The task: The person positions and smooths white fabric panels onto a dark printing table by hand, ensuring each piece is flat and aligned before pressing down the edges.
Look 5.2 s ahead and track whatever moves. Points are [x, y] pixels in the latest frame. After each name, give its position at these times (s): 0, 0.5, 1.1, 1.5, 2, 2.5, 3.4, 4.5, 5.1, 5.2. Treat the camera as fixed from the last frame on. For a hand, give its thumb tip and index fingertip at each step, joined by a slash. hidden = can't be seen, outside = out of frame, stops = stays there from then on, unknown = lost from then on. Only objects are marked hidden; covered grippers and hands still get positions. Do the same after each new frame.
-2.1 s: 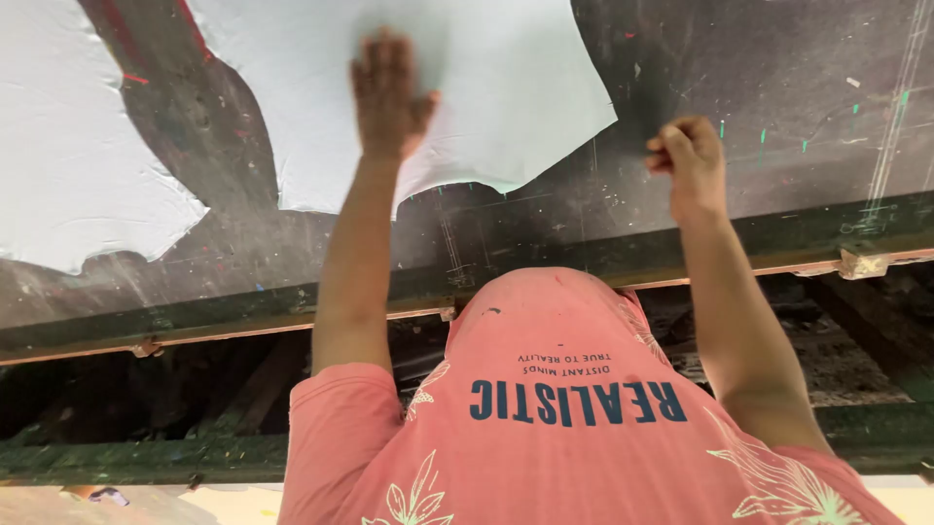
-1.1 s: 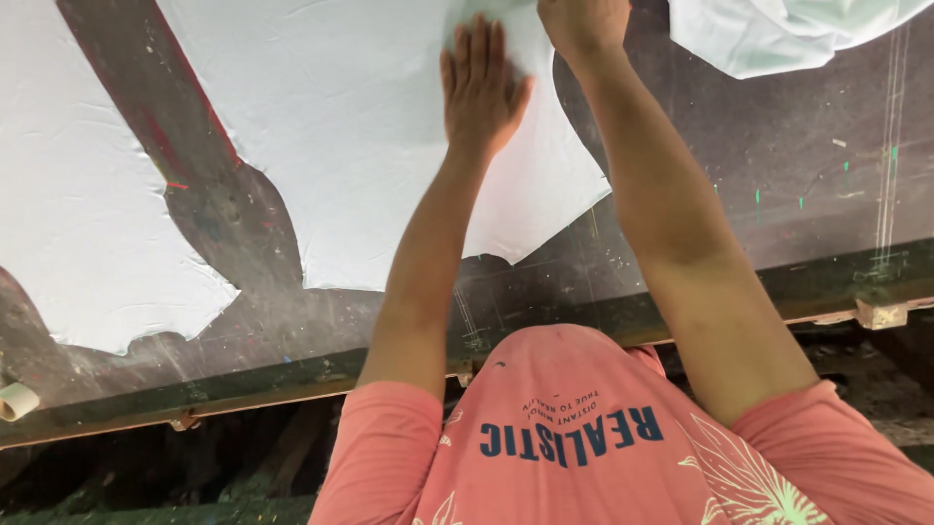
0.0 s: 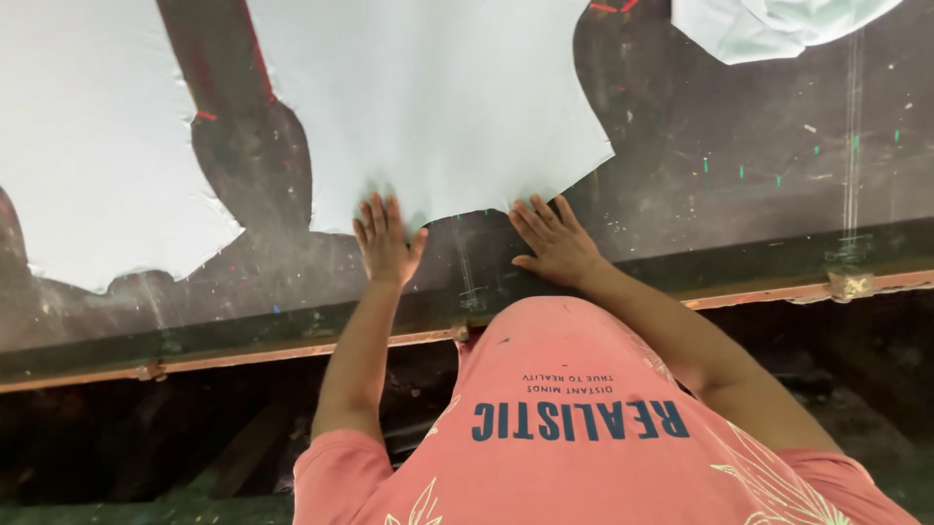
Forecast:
white fabric shirt panel: [773, 23] [773, 23] [773, 23] [773, 23] [773, 23] [773, 23] [773, 23] outside outside outside
left hand: [424, 225]/[388, 193] [416, 233]/[383, 199] [425, 185]/[389, 147] [532, 42]/outside outside [577, 205]/[577, 151] [586, 231]/[591, 181] [838, 30]/[830, 24] outside outside
right hand: [516, 262]/[515, 210] [508, 259]/[509, 212] [594, 242]/[650, 213] [592, 228]/[660, 208] [594, 231]/[659, 213] [597, 235]/[664, 214] [784, 278]/[800, 251] outside [914, 300]/outside [910, 298]/outside

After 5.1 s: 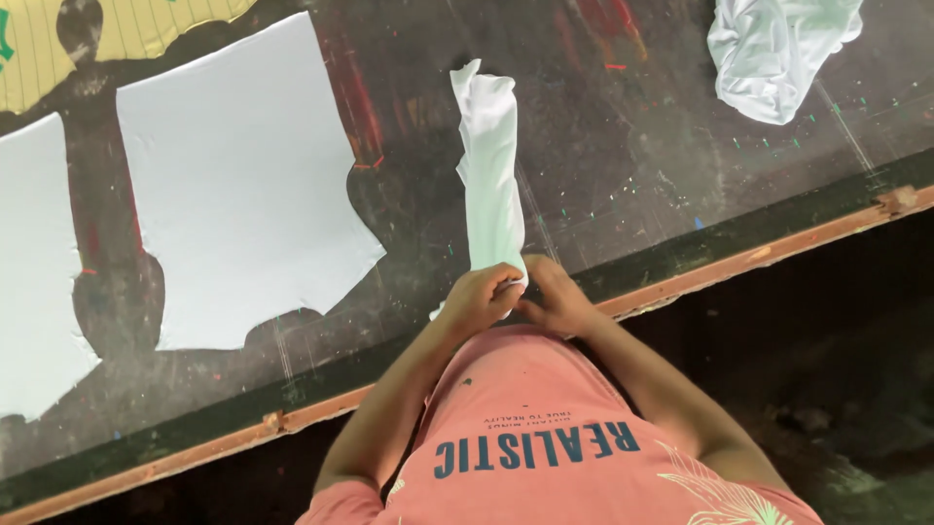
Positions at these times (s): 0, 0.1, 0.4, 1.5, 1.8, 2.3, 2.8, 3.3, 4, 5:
white fabric shirt panel: [492, 182] [482, 193] [466, 216] [491, 178] [510, 166] [525, 157] [536, 149] [538, 178] [537, 185] [538, 191]
left hand: [516, 288]/[515, 280] [506, 302]/[507, 292] [455, 331]/[455, 317] [240, 183]/[223, 161] unknown
right hand: [524, 299]/[523, 265] [503, 293]/[504, 269] [509, 287]/[510, 274] [709, 178]/[712, 159] unknown

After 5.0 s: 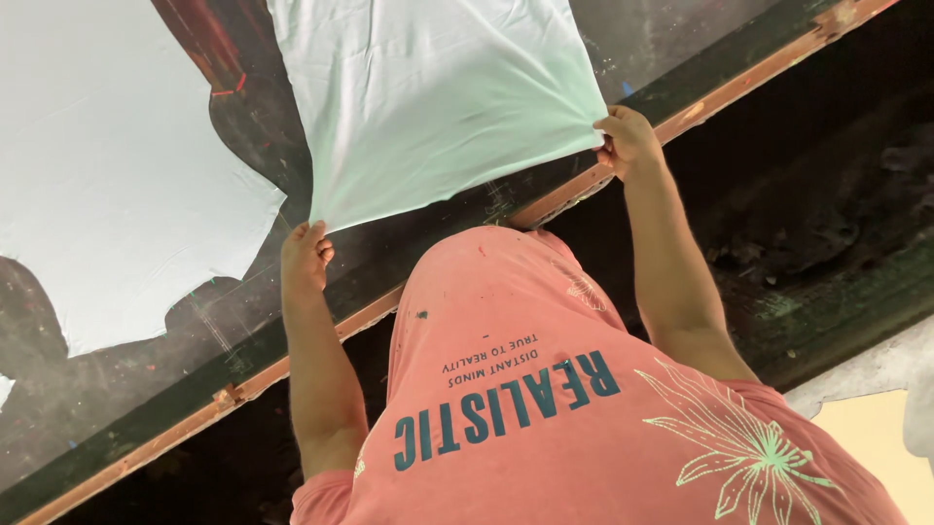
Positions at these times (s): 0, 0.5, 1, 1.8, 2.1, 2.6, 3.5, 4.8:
white fabric shirt panel: [441, 85] [440, 94] [436, 100] [440, 100] [437, 107] [433, 98] [395, 69] [400, 65]
left hand: [320, 220]/[321, 223] [307, 228]/[311, 228] [296, 225]/[298, 225] [290, 224]/[298, 228] [292, 227]/[305, 232] [292, 217]/[299, 221] [437, 171]/[434, 170] [443, 175]/[452, 161]
right hand: [597, 124]/[592, 118] [610, 135]/[605, 140] [602, 148]/[598, 152] [617, 143]/[615, 145] [614, 160]/[610, 159] [605, 138]/[602, 140] [463, 169]/[470, 164] [464, 167]/[467, 162]

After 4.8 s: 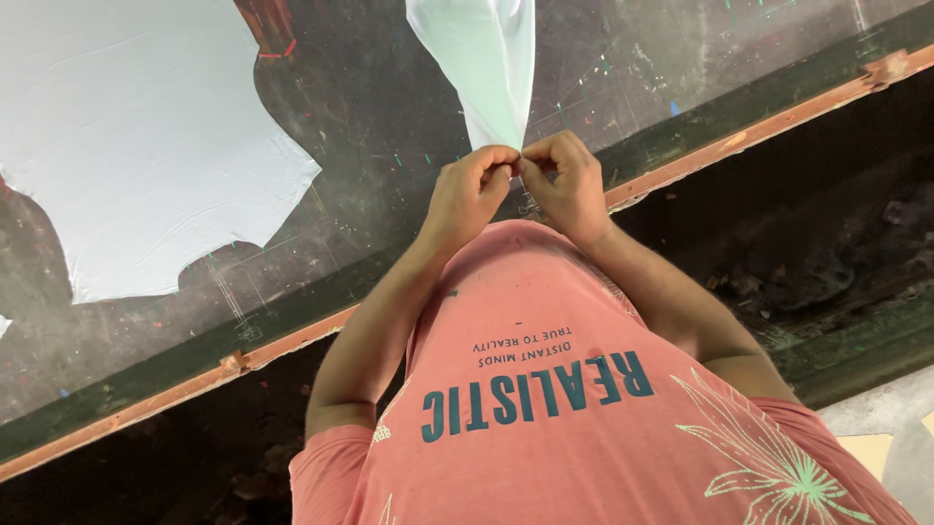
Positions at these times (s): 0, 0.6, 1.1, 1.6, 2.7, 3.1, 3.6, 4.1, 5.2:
white fabric shirt panel: [482, 51] outside outside [647, 61] outside [474, 49] [475, 96] [471, 97] [472, 85]
left hand: [505, 167]/[516, 154] [456, 111]/[478, 113] [456, 82]/[480, 69] outside outside [409, 144]/[412, 146] [421, 193]/[421, 201] [434, 204]/[416, 182] [454, 224]/[423, 199]
right hand: [525, 162]/[530, 157] [514, 110]/[505, 109] [649, 50]/[642, 42] outside outside [584, 150]/[577, 154] [564, 180]/[570, 181] [503, 170]/[512, 162] [409, 164]/[413, 155]

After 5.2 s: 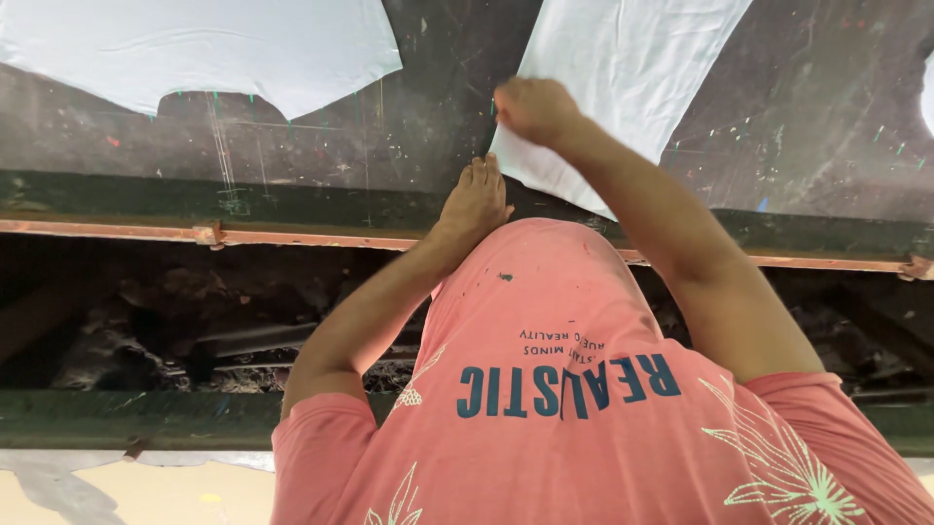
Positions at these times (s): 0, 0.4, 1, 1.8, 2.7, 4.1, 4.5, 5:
white fabric shirt panel: [620, 80] [619, 80] [635, 46] [678, 10] [500, 79] [561, 101] [557, 110] [555, 97]
left hand: [509, 209]/[493, 166] [508, 208]/[494, 167] [523, 131]/[507, 119] [552, 97]/[543, 80] [434, 162]/[430, 147] [488, 232]/[482, 228] [520, 217]/[509, 208] [547, 187]/[540, 184]
right hand: [499, 121]/[508, 112] [498, 120]/[510, 112] [600, 83]/[613, 92] [629, 188]/[638, 190] [553, 203]/[554, 196] [735, 96]/[745, 88] [720, 92]/[730, 90] [705, 56]/[709, 60]

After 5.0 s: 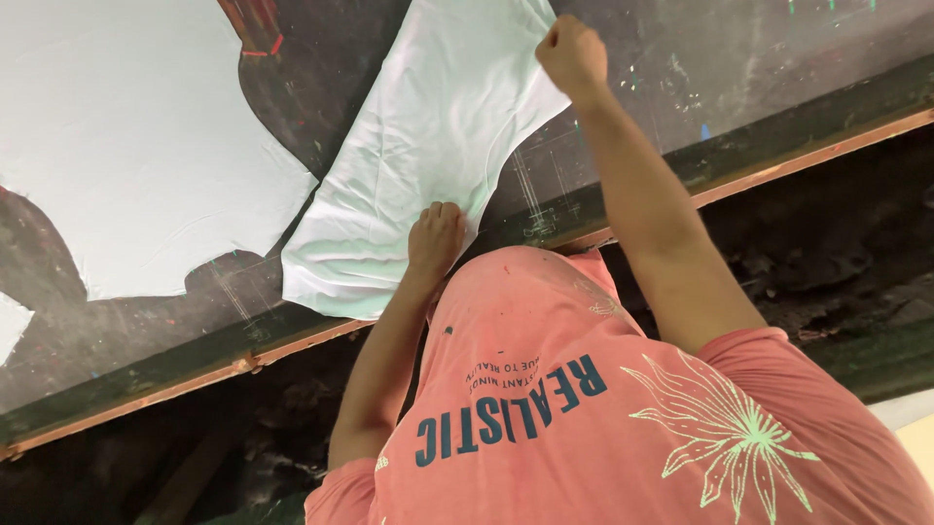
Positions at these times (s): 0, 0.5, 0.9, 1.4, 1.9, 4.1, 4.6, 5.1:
white fabric shirt panel: [430, 146] [433, 147] [433, 152] [436, 152] [439, 153] [450, 134] [452, 123] [458, 130]
left hand: [462, 219]/[453, 219] [466, 220]/[458, 217] [463, 219]/[457, 218] [464, 230]/[458, 231] [464, 232]/[459, 235] [468, 38]/outside stops
right hand: [547, 42]/[554, 42] [574, 44]/[579, 44] [565, 60]/[574, 61] [597, 67]/[598, 64] [601, 79]/[604, 71] outside unknown

